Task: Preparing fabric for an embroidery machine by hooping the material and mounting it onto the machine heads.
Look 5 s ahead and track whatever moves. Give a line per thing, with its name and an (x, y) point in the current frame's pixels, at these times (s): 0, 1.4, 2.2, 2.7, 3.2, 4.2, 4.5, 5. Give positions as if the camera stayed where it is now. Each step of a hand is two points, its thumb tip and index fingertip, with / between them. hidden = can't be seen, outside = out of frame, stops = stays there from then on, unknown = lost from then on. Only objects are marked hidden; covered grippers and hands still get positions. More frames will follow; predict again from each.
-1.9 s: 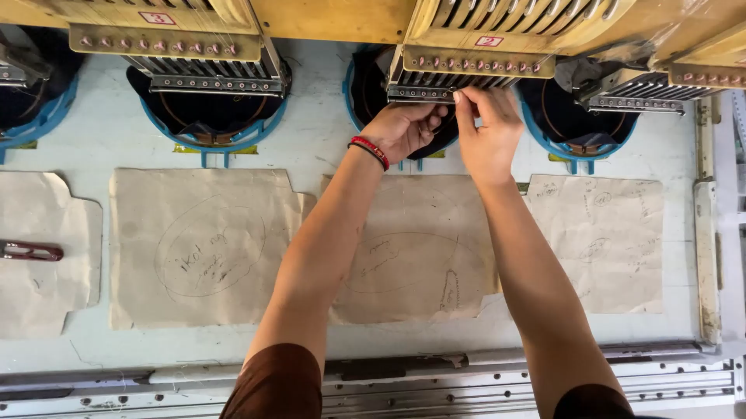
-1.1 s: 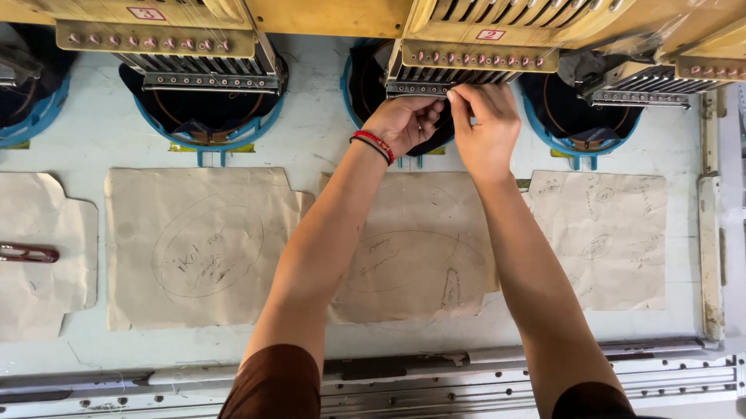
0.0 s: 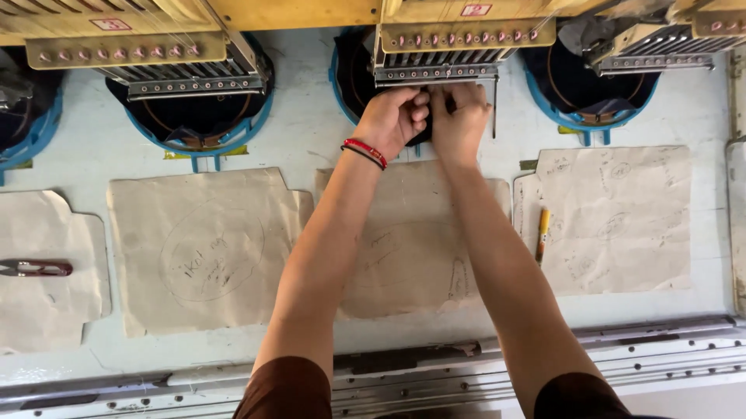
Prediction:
left hand: (419, 89)/(426, 91) (419, 88)/(420, 87) (425, 73)/(429, 79) (30, 290)/(48, 303) (254, 345)/(253, 350) outside outside outside
right hand: (435, 84)/(438, 94) (438, 86)/(437, 90) (438, 83)/(439, 81) (474, 342)/(470, 337) outside outside outside outside

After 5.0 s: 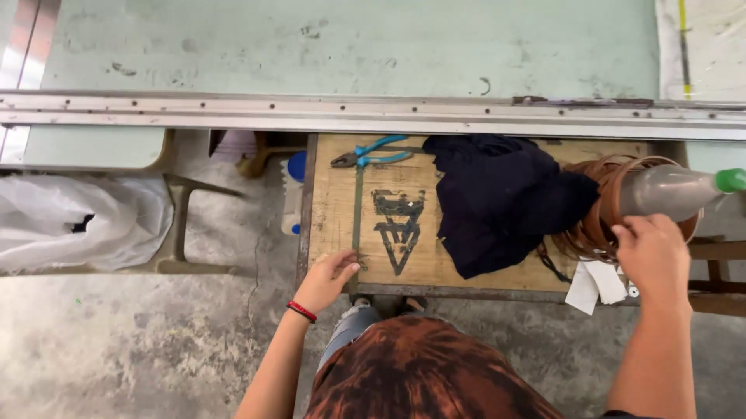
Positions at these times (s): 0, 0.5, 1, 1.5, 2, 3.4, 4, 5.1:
brown outer hoop ring: (654, 201) (516, 236) (401, 264) (396, 211) (400, 216) (398, 208) stops
brown inner hoop ring: (654, 201) (508, 238) (401, 264) (396, 211) (400, 217) (399, 207) (400, 207) (345, 103)
left hand: (355, 262)/(355, 249) (345, 246)/(341, 223) (365, 252)/(369, 244) (364, 223)/(365, 203) (366, 212)/(368, 201) (370, 223)/(364, 200) (378, 235)/(383, 225) (415, 263)/(427, 220)
right hand: (621, 222)/(628, 218) (666, 196)/(664, 187) (435, 248)/(426, 243) (422, 236)/(414, 234) (428, 229)/(424, 222) (425, 217)/(432, 196) (427, 219)/(433, 196) (419, 253)/(413, 247)

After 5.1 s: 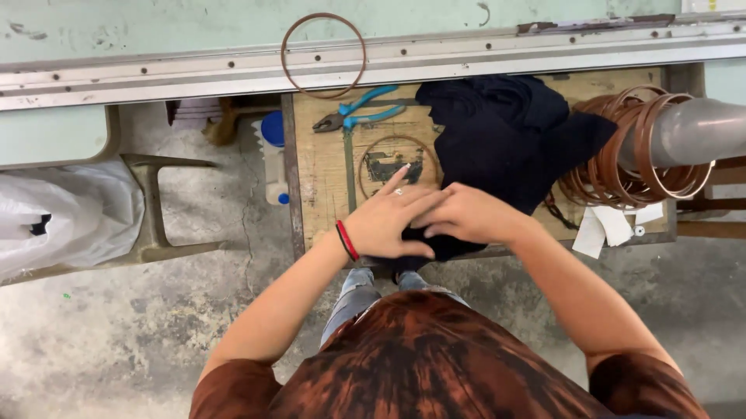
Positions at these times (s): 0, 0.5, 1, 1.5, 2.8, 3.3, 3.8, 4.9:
brown inner hoop ring: (324, 56) (324, 56) (324, 56) (324, 56) (398, 170) stops
curved navy fabric piece: (449, 235) (397, 200) (396, 199) (391, 193) (397, 192) stops
left hand: (427, 239)/(436, 188) (395, 235)/(392, 193) (386, 212)/(400, 190) (376, 170)/(371, 155) (384, 155)/(370, 135) (392, 158)/(376, 131) (390, 160)/(380, 134) (391, 227)/(396, 203)
right hand: (429, 225)/(422, 219) (411, 179)/(412, 170) (409, 177)/(407, 170) (403, 208)/(412, 177) (412, 161)/(417, 141) (400, 163)/(419, 134) (403, 164)/(417, 136) (424, 189)/(422, 195)

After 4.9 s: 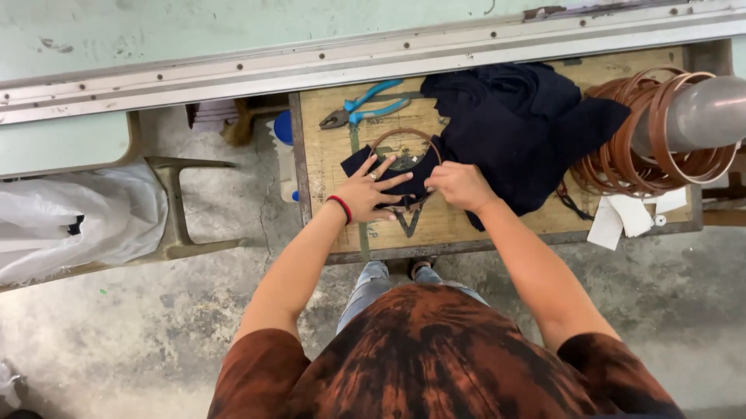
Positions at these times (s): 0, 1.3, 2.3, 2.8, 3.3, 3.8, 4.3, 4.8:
brown outer hoop ring: (406, 168) (407, 208) outside outside hidden hidden hidden hidden
brown inner hoop ring: (406, 166) (407, 207) outside outside hidden hidden hidden hidden
curved navy fabric piece: (407, 186) (401, 224) outside outside hidden hidden hidden hidden
brown outer hoop ring: hidden hidden (696, 135) (704, 133) (547, 176) (425, 209) (405, 173) (403, 169)
brown inner hoop ring: hidden hidden (696, 135) (704, 133) (546, 176) (425, 209) (405, 172) (404, 168)
left hand: (399, 222)/(404, 199) (378, 208)/(368, 200) (353, 82)/(331, 64) (373, 188)/(370, 171) (367, 189)/(352, 151) (393, 223)/(392, 202) (381, 198)/(367, 178) (375, 188)/(361, 164)
right hand: (431, 185)/(429, 191) (427, 243)/(418, 241) (651, 160)/(663, 156) (647, 162)/(676, 163) unknown

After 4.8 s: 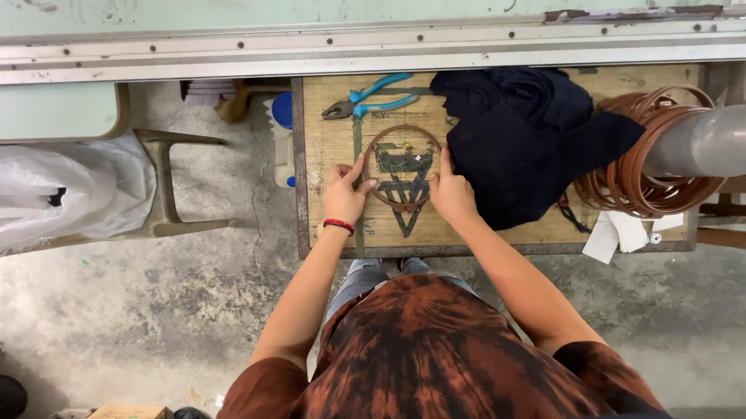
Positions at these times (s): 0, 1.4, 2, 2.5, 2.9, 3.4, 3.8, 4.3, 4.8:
brown inner hoop ring: (404, 165) (326, 169) stops
curved navy fabric piece: (589, 142) (550, 150) (411, 180) (408, 202) (406, 190) (408, 195) (407, 197) (404, 196) (403, 191)
left hand: (373, 183)/(361, 157) (350, 205)/(357, 196) (387, 215)/(402, 181) (388, 205)/(404, 192) (392, 191)/(403, 184) (391, 194)/(402, 184) (391, 195)/(401, 185) (389, 196)/(400, 185) (342, 209)/(357, 187)
right hand: (434, 177)/(443, 149) (562, 167)/(557, 144) (408, 223)/(405, 186) (430, 219)/(403, 205) (429, 197)/(410, 184) (440, 191)/(424, 182) (436, 191)/(429, 192) (422, 199)/(407, 182) (419, 201)/(402, 183)

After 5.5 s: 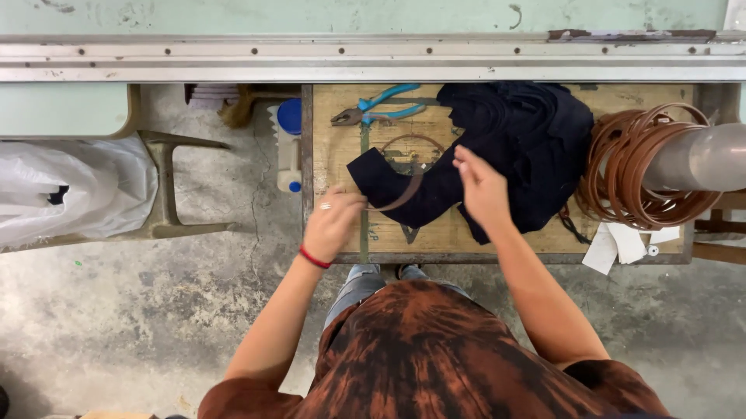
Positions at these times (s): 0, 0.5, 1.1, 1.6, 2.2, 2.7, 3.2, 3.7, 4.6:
brown inner hoop ring: (384, 177) (413, 174) stops
curved navy fabric piece: (411, 200) (411, 200) (411, 200) (411, 200) (411, 200) (411, 200) (414, 196) (412, 195) outside
left hand: (351, 207)/(362, 204) (388, 186)/(379, 162) (405, 166)/(395, 141) (403, 159)/(401, 131) (399, 166)/(410, 138) (391, 218)/(407, 202) (410, 216)/(412, 201) (401, 224)/(405, 207) (409, 160)/(417, 145)
right hand: (462, 167)/(455, 148) (448, 177)/(450, 156) (424, 168)/(436, 144) (416, 166)/(432, 139) (420, 165)/(432, 140) (425, 226)/(417, 204) (424, 211)/(423, 205) (428, 201)/(425, 201) (626, 190)/(635, 189)

